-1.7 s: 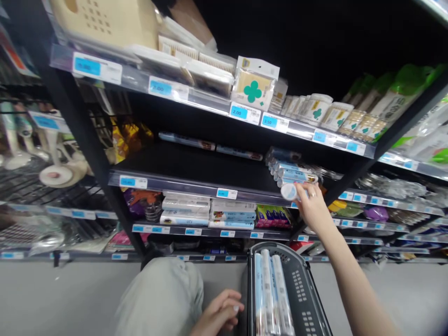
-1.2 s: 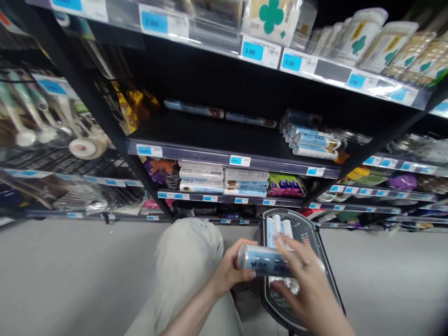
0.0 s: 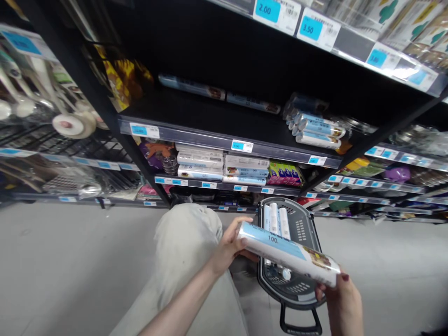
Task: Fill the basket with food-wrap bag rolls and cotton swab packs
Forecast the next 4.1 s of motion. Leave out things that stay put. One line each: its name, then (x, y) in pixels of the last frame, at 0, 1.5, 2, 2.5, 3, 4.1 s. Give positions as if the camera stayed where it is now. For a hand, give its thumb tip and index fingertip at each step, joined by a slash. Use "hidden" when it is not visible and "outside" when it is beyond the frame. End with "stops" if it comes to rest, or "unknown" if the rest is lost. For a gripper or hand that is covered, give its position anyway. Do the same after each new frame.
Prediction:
blue and white food-wrap bag roll: (288, 253) (294, 258) (289, 256) (285, 254) (292, 258) (290, 267)
left hand: (249, 238)/(250, 220) (254, 249)/(253, 227) (246, 230)/(248, 230) (245, 226)/(249, 229) (251, 233)/(252, 218) (254, 236)/(255, 239)
right hand: (340, 273)/(320, 265) (341, 272)/(324, 255) (341, 287)/(322, 256) (330, 280)/(318, 261) unknown

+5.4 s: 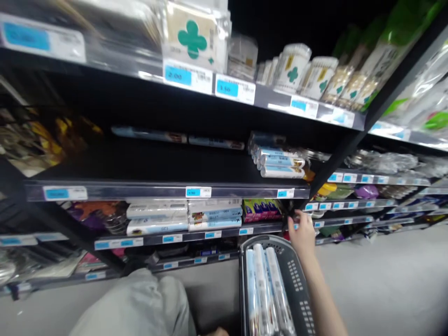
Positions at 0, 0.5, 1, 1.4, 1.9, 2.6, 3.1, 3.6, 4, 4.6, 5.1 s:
blue and white food-wrap bag roll: hidden (284, 161) (254, 199) outside outside outside outside outside outside outside outside
right hand: (292, 220)/(294, 214) (262, 165)/(267, 154) (234, 217)/(233, 199) outside/(208, 333) outside outside outside outside outside outside outside

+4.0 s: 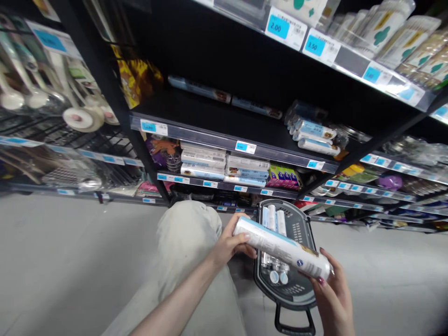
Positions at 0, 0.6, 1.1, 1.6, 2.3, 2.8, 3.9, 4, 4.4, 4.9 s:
blue and white food-wrap bag roll: (282, 249) (281, 250) (281, 247) (284, 252) (287, 256) (286, 255) (283, 253) (282, 251) (290, 258) (284, 265)
left hand: (251, 236)/(247, 220) (252, 232)/(248, 223) (254, 234)/(248, 216) (256, 250)/(252, 217) (260, 247)/(253, 224) (256, 244)/(251, 225) (250, 230)/(247, 218) (252, 231)/(248, 217) (252, 231)/(249, 228) (257, 240)/(257, 236)
right hand: (320, 274)/(321, 252) (319, 273)/(318, 255) (322, 272)/(315, 254) (327, 277)/(317, 263) (326, 282)/(326, 261) (332, 285)/(322, 257) (322, 283)/(318, 260) (323, 280)/(317, 259) (330, 280)/(331, 264) (295, 266)/(298, 262)

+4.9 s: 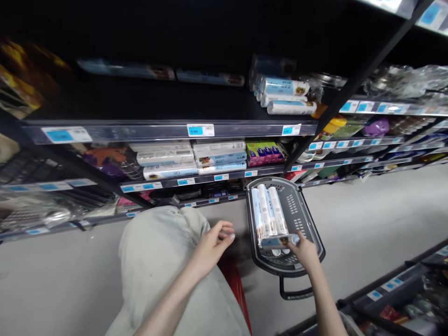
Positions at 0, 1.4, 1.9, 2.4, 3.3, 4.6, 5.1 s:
blue and white food-wrap bag roll: (279, 242) (283, 250) stops
blue and white food-wrap bag roll: hidden hidden (291, 97) (282, 90) (254, 256) (256, 235) (257, 238)
right hand: (289, 241)/(292, 236) (285, 211)/(283, 212) (271, 110)/(274, 96) (266, 101)/(286, 71) (328, 241)/(295, 216) (300, 248)/(301, 220) (306, 248)/(296, 228)

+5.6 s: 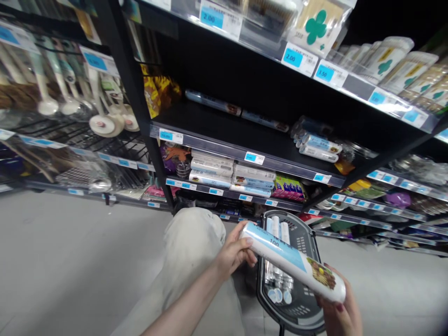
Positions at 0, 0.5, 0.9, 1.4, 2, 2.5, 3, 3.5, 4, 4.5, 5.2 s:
blue and white food-wrap bag roll: (294, 262) (296, 268) (295, 267) (298, 268) (297, 268) (294, 265) (322, 283) (295, 290) (290, 293) (296, 294) (311, 276)
left hand: (253, 238)/(253, 226) (262, 248)/(258, 228) (258, 244)/(254, 231) (266, 264)/(259, 226) (264, 250)/(257, 233) (264, 250)/(256, 231) (263, 255)/(260, 244) (264, 268)/(265, 260) (263, 272)/(264, 263) (262, 273)/(261, 264) (260, 274)/(259, 266)
right hand: (335, 298)/(327, 269) (343, 294)/(326, 276) (340, 300)/(332, 272) (342, 297)/(332, 280) (344, 303)/(330, 275) (344, 300)/(327, 275) (354, 302)/(357, 292) (302, 298)/(307, 293) (296, 306)/(298, 297) (305, 296)/(310, 294) (317, 285)/(327, 292)

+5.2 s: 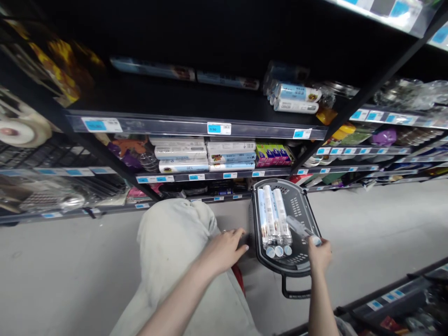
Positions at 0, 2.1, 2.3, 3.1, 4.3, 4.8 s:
blue and white food-wrap bag roll: (303, 231) (288, 210) stops
blue and white food-wrap bag roll: hidden (306, 77) (260, 169) (226, 217) (281, 232) (279, 236)
right hand: (309, 236)/(320, 239) (289, 91)/(297, 69) (270, 183)/(268, 143) (256, 248)/(263, 225) (329, 251)/(328, 232) (330, 246)/(323, 233)

